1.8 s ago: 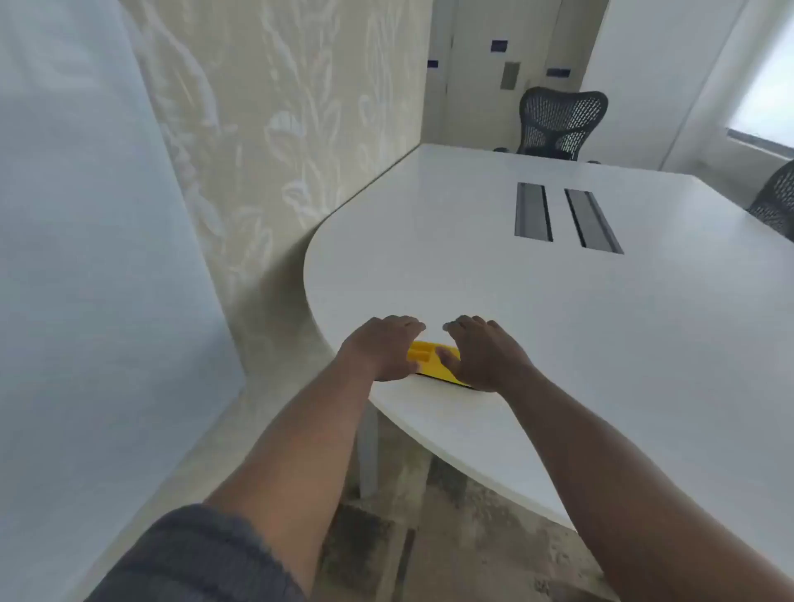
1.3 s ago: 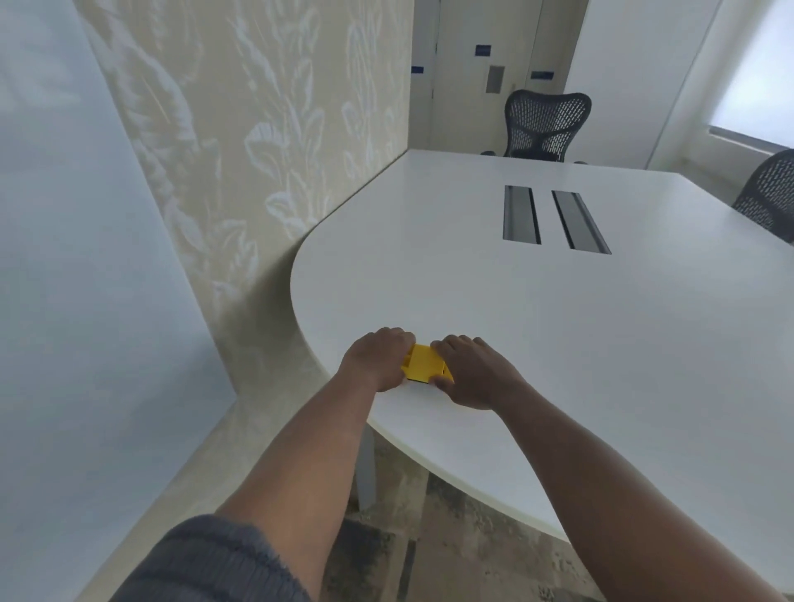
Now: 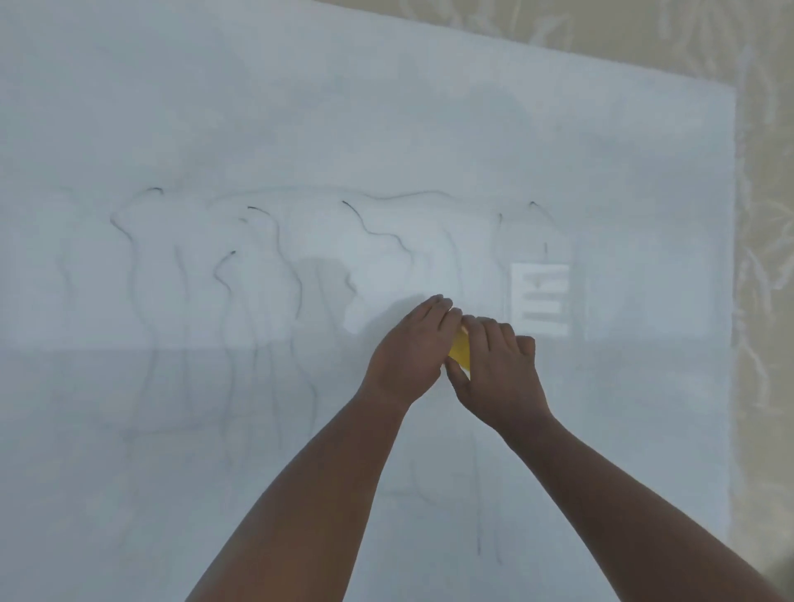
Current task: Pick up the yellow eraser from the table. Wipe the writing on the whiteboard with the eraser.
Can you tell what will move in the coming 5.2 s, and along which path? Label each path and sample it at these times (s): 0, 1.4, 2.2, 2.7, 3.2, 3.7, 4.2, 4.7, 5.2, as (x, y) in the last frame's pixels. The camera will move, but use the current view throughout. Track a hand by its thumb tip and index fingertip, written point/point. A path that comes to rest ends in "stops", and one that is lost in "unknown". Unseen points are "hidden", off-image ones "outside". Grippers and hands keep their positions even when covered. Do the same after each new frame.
yellow whiteboard eraser: (462, 349) (111, 194) (22, 440) (116, 577) (184, 299) (313, 265) (354, 195) (110, 288) (126, 455)
left hand: (417, 363)/(445, 329) outside outside outside outside (66, 282)/(42, 228) (71, 281)/(48, 225) (35, 322)/(15, 267) (63, 389)/(36, 334)
right hand: (450, 357)/(472, 329) (91, 200)/(133, 162) (12, 459)/(4, 412) (112, 580)/(94, 566) (175, 307)/(206, 267) (298, 265)/(342, 242) (335, 189)/(375, 189) (95, 297)/(107, 250) (120, 460)/(136, 420)

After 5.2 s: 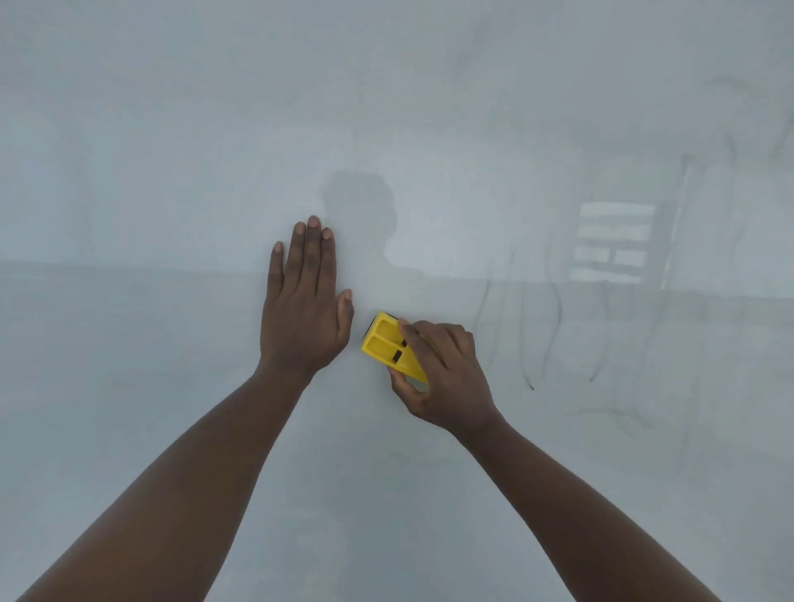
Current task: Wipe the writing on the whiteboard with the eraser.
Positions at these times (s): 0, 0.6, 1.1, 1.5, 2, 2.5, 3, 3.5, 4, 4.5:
yellow whiteboard eraser: (404, 355) (457, 464) (668, 435) (574, 376) (460, 409) (701, 341) (491, 300) (587, 231) (718, 221) (676, 140)
left hand: (339, 288)/(319, 231) (379, 348)/(362, 296) (417, 308)/(403, 255) (417, 307)/(402, 256) (405, 307)/(395, 257) (418, 222)/(401, 163) (410, 218)/(401, 163) (408, 222)/(398, 166) (548, 201)/(545, 141) (583, 186)/(575, 128)
right hand: (397, 359)/(408, 323) (444, 469)/(469, 440) (664, 415)/(699, 423) (557, 369)/(599, 356) (445, 412)/(470, 379) (705, 324)/(732, 334) (476, 304)/(508, 271) (571, 232)/(613, 204) (691, 221)/(748, 197) (663, 138)/(705, 106)

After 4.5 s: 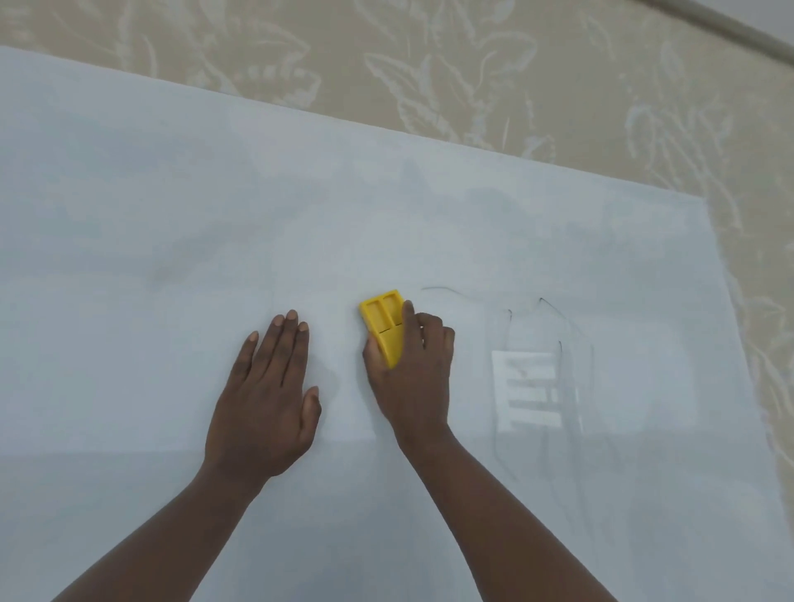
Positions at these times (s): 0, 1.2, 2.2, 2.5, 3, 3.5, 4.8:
yellow whiteboard eraser: (392, 336) (632, 544) outside outside outside (473, 552) outside
left hand: (307, 385)/(295, 327) (307, 384)/(290, 328) (288, 504)/(281, 435) (287, 534)/(281, 464) (295, 538)/(284, 469) (301, 537)/(289, 463) (414, 465)/(390, 410)
right hand: (377, 335)/(411, 306) (639, 515)/(659, 561) outside/(369, 591) outside outside (448, 545)/(497, 519) outside

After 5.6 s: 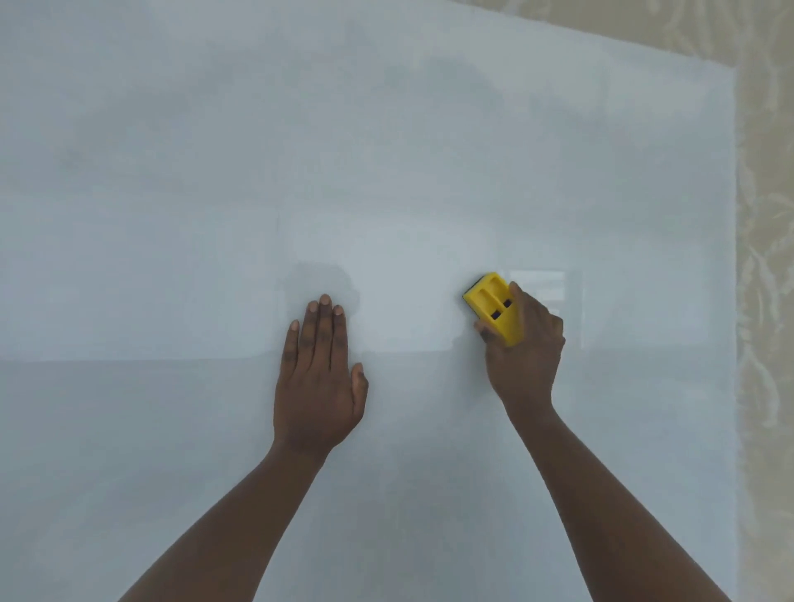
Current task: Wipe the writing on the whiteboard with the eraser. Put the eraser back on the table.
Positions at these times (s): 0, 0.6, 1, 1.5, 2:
yellow whiteboard eraser: (504, 315) (315, 383) (246, 412) (323, 453) (685, 546)
left hand: (350, 361)/(328, 310) (266, 426)/(262, 367) (216, 442)/(226, 379) (268, 459)/(281, 402) (623, 545)/(618, 483)
right hand: (480, 319)/(514, 285) (296, 401)/(311, 347) (228, 446)/(240, 364) (342, 477)/(366, 416) (733, 594)/(731, 529)

